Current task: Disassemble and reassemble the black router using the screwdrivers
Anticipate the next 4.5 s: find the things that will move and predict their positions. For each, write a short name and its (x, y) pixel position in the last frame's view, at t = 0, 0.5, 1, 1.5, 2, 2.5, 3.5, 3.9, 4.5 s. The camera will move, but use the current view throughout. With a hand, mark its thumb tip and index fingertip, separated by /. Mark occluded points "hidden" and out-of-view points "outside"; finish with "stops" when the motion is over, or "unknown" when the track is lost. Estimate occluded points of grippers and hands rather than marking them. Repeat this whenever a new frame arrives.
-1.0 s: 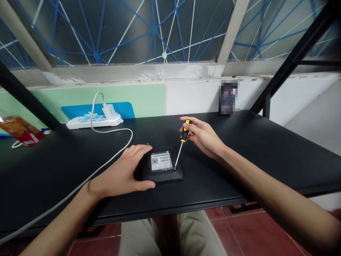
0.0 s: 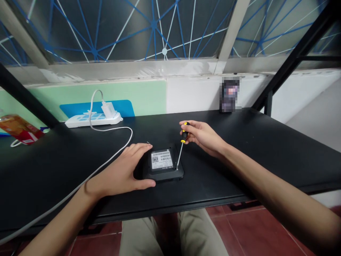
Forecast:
yellow and black screwdriver: (183, 143) (182, 144) (181, 144) (182, 143) (183, 143) (184, 143) (185, 138) (170, 130) (169, 131)
left hand: (155, 183)/(156, 148) (155, 183)/(155, 148) (156, 183)/(155, 147) (155, 183)/(154, 148) (154, 183)/(154, 148) (154, 182)/(154, 148) (171, 191)/(176, 170) (149, 171)/(152, 153) (153, 185)/(149, 150)
right hand: (180, 126)/(179, 125) (180, 128)/(179, 127) (180, 128)/(179, 127) (182, 128)/(180, 125) (183, 127)/(181, 125) (184, 127)/(181, 125) (185, 120)/(183, 115) (177, 126)/(184, 121) (175, 127)/(182, 121)

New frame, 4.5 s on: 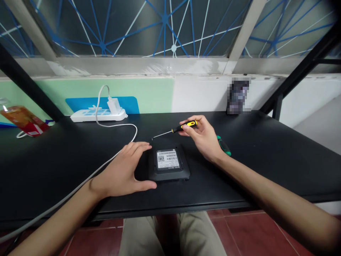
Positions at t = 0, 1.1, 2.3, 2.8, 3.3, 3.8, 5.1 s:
yellow and black screwdriver: (176, 130) (176, 143) (175, 146) (201, 132) (202, 149) (203, 149) (198, 127)
small silver screw: (152, 139) (154, 163) hidden hidden hidden hidden hidden
left hand: (158, 184)/(154, 149) (156, 185)/(154, 150) (153, 184)/(158, 169) (153, 179)/(159, 169) (159, 187)/(157, 158) (163, 183)/(169, 138) (170, 193)/(168, 140)
right hand: (183, 126)/(189, 121) (183, 133)/(183, 123) (182, 137)/(181, 124) (201, 114)/(200, 112) (190, 135)/(191, 129) (191, 134)/(191, 129) (204, 116)/(212, 105)

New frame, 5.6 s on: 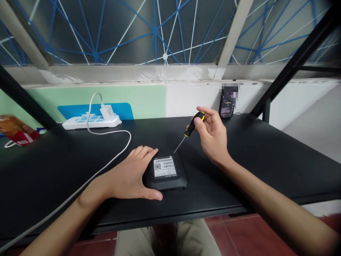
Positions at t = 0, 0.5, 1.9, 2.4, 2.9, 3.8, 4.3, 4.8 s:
yellow and black screwdriver: (188, 132) (188, 132) (189, 133) (188, 132) (188, 132) (188, 141) stops
black router with white label: (166, 171) (167, 172) (167, 171) (166, 172) (166, 171) (163, 165) stops
left hand: (161, 198)/(159, 151) (162, 197)/(160, 151) (162, 197)/(162, 150) (161, 196)/(162, 150) (161, 197)/(160, 151) (159, 186)/(155, 147) stops
right hand: (196, 120)/(197, 110) (197, 121)/(197, 106) (194, 120)/(196, 107) (195, 119)/(197, 105) (194, 121)/(198, 105) (190, 124)/(191, 112) (194, 121)/(189, 111) (193, 122)/(189, 112)

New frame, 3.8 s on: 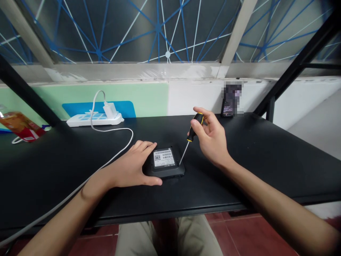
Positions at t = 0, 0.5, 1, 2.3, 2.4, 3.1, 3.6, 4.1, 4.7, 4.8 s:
yellow and black screwdriver: (190, 138) (189, 138) (188, 139) (189, 139) (188, 139) (187, 139) (191, 137) (185, 134) (174, 144) (173, 144)
right hand: (192, 121)/(193, 109) (197, 118)/(192, 109) (195, 119)/(191, 109) (192, 119)/(189, 113) (194, 119)/(189, 110) (188, 122)/(188, 113) (191, 120)/(192, 111) (191, 120)/(197, 110) (178, 136)/(183, 122) (182, 133)/(182, 119)

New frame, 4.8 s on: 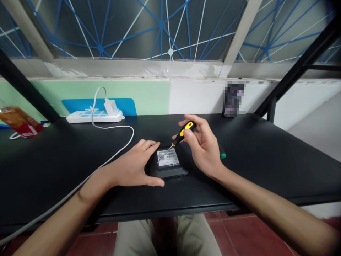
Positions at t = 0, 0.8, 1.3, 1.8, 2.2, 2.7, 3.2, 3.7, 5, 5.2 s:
yellow and black screwdriver: (175, 142) (175, 140) (176, 141) (175, 140) (175, 142) (177, 143) (177, 142) (202, 132) (194, 151) (194, 151)
green and black screwdriver: (221, 152) (221, 152) (221, 152) (221, 152) (221, 152) (221, 152) (221, 152) (221, 152) (221, 152) (209, 132)
right hand: (185, 131)/(185, 117) (187, 130)/(185, 113) (191, 129)/(185, 111) (190, 127)/(185, 113) (189, 128)/(184, 113) (185, 130)/(182, 119) (184, 129)/(184, 118) (203, 114)/(208, 101) (218, 156)/(224, 145) (217, 151)/(222, 148)

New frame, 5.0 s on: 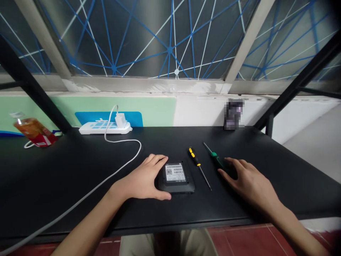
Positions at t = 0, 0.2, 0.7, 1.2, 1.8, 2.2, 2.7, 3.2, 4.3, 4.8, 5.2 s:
green and black screwdriver: (216, 156) (215, 156) (207, 132) (204, 149) (203, 152) (204, 157) (207, 156) (209, 163) (214, 174) (217, 181) (223, 166)
black router with white label: (176, 177) (176, 177) (176, 177) (172, 171) stops
left hand: (169, 198)/(169, 158) (170, 200)/(170, 158) (167, 194)/(166, 156) (164, 191)/(164, 155) stops
right hand: (220, 171)/(226, 160) (220, 165)/(224, 163) (220, 123)/(215, 126) (211, 136)/(209, 130) (208, 138)/(208, 132) (207, 143)/(213, 139) (208, 142)/(218, 140) (204, 155)/(230, 152) (218, 167)/(224, 167) (223, 186)/(215, 181) (222, 169)/(225, 170)

